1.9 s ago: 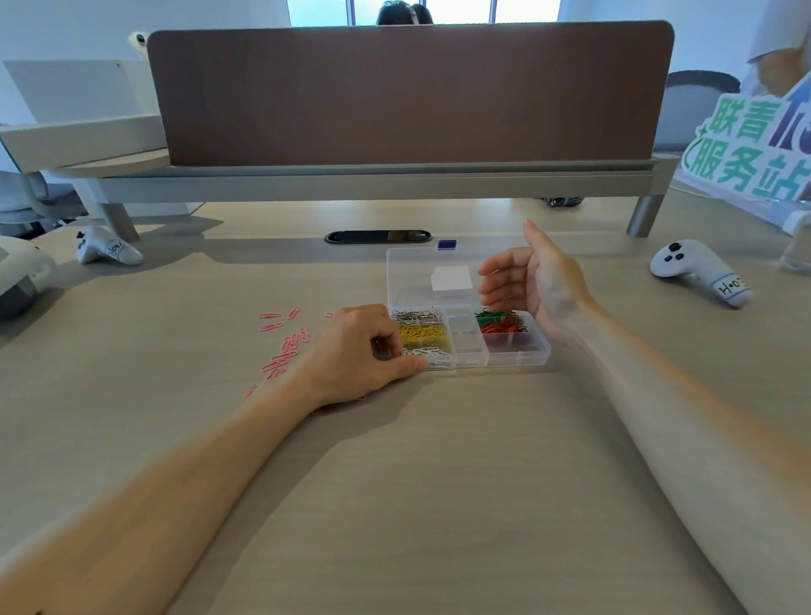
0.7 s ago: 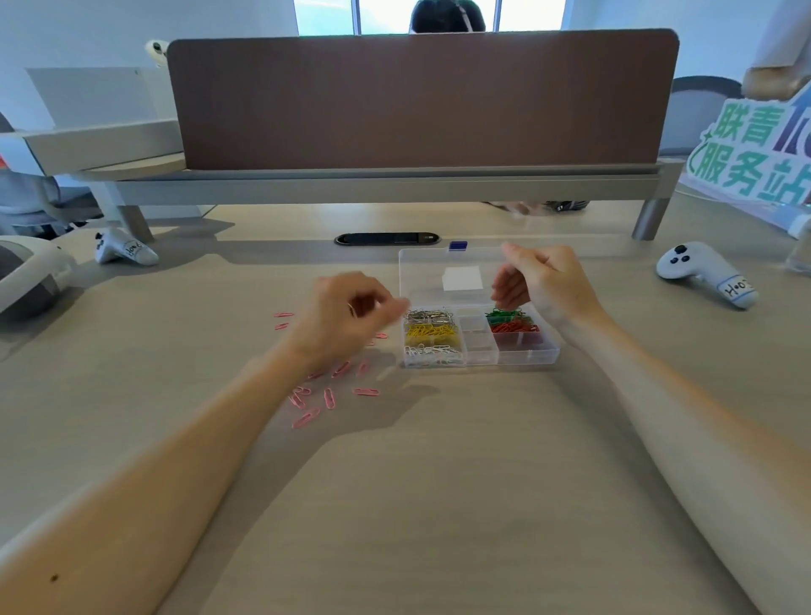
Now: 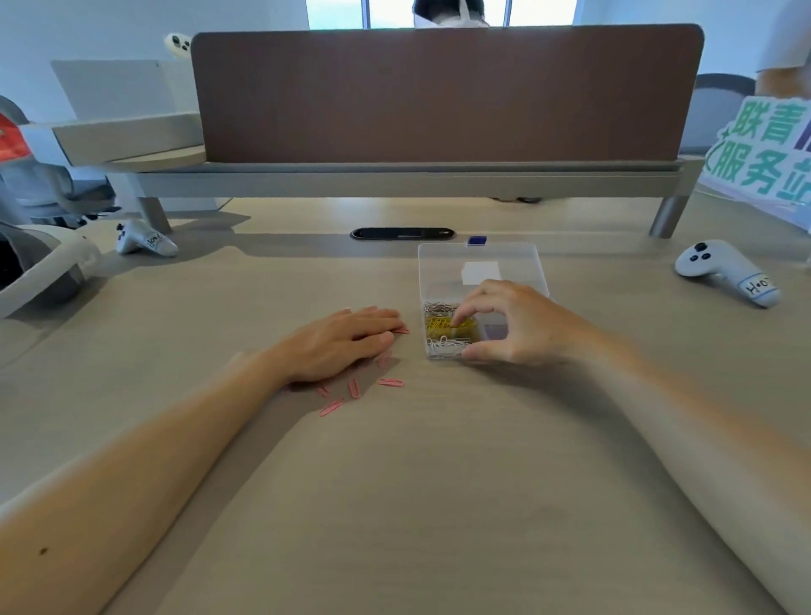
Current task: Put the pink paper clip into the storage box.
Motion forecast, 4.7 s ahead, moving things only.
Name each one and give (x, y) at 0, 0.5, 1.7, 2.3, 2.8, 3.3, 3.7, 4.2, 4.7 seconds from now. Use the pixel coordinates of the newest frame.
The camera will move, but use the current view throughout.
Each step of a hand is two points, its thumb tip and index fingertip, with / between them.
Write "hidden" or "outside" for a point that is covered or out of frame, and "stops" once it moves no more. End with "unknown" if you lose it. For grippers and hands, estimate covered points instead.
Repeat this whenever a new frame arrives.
clear plastic storage box: (488, 323) (484, 309) (551, 300) stops
bunch of pink paper clips: (355, 378) (369, 382) (506, 379) (514, 369) (524, 352) (533, 300) (528, 315) (532, 324) (528, 329)
left hand: (388, 337)/(405, 322) (377, 357)/(382, 336) (539, 364)/(524, 323) (509, 387)/(504, 359) (522, 356)/(523, 341) (535, 311)/(534, 300) (526, 324)/(534, 305) (517, 318)/(538, 303) (469, 400)/(481, 357)
right hand: (456, 353)/(447, 325) (442, 332)/(445, 314) (543, 359)/(544, 346) (515, 383)/(508, 350) (527, 356)/(521, 344) (537, 309)/(531, 301) (537, 320)/(530, 307) (540, 313)/(532, 303) (537, 385)/(534, 357)

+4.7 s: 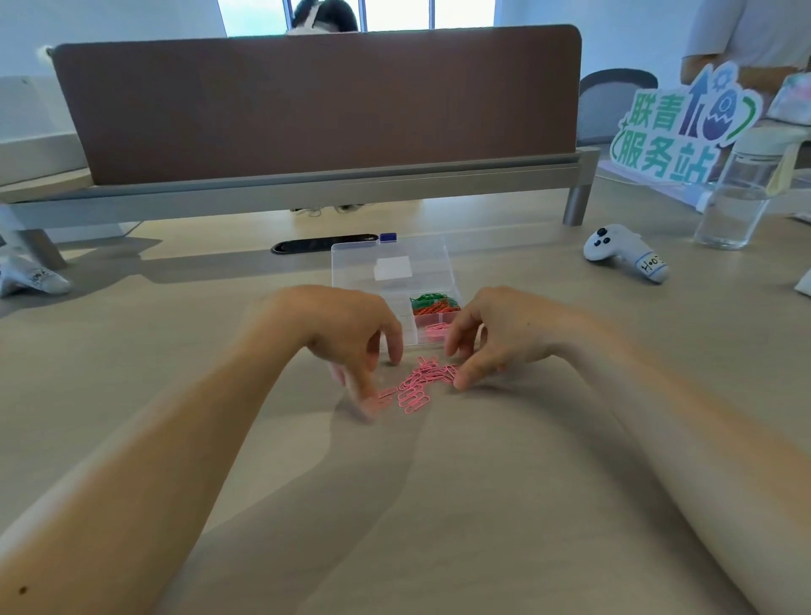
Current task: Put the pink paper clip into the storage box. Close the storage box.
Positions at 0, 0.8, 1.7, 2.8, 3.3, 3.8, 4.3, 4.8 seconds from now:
bunch of pink paper clips: (437, 331) (426, 373) (436, 313) (445, 334) stops
left hand: (379, 413)/(395, 365) (432, 402)/(421, 376) (443, 310)/(439, 302) (432, 378)/(426, 376) (437, 318)/(434, 315) (444, 355)/(435, 347) (434, 320)/(423, 323) (377, 261)/(377, 260)
right hand: (449, 387)/(447, 358) (427, 396)/(430, 366) (438, 309)/(436, 303) (437, 376)/(437, 371) (443, 320)/(444, 316) (446, 315)/(445, 314) (462, 314)/(463, 316) (453, 333)/(465, 330)

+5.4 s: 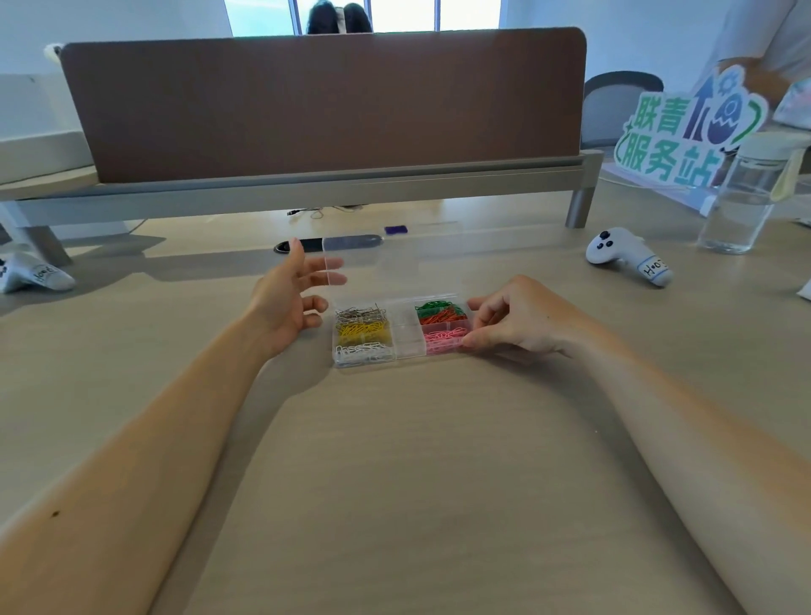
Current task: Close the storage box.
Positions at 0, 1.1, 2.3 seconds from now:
left hand: (298, 243)/(342, 267) (398, 348)/(411, 309) (413, 356)/(418, 320)
right hand: (464, 347)/(477, 346) (447, 332)/(436, 300) (444, 339)/(435, 317)

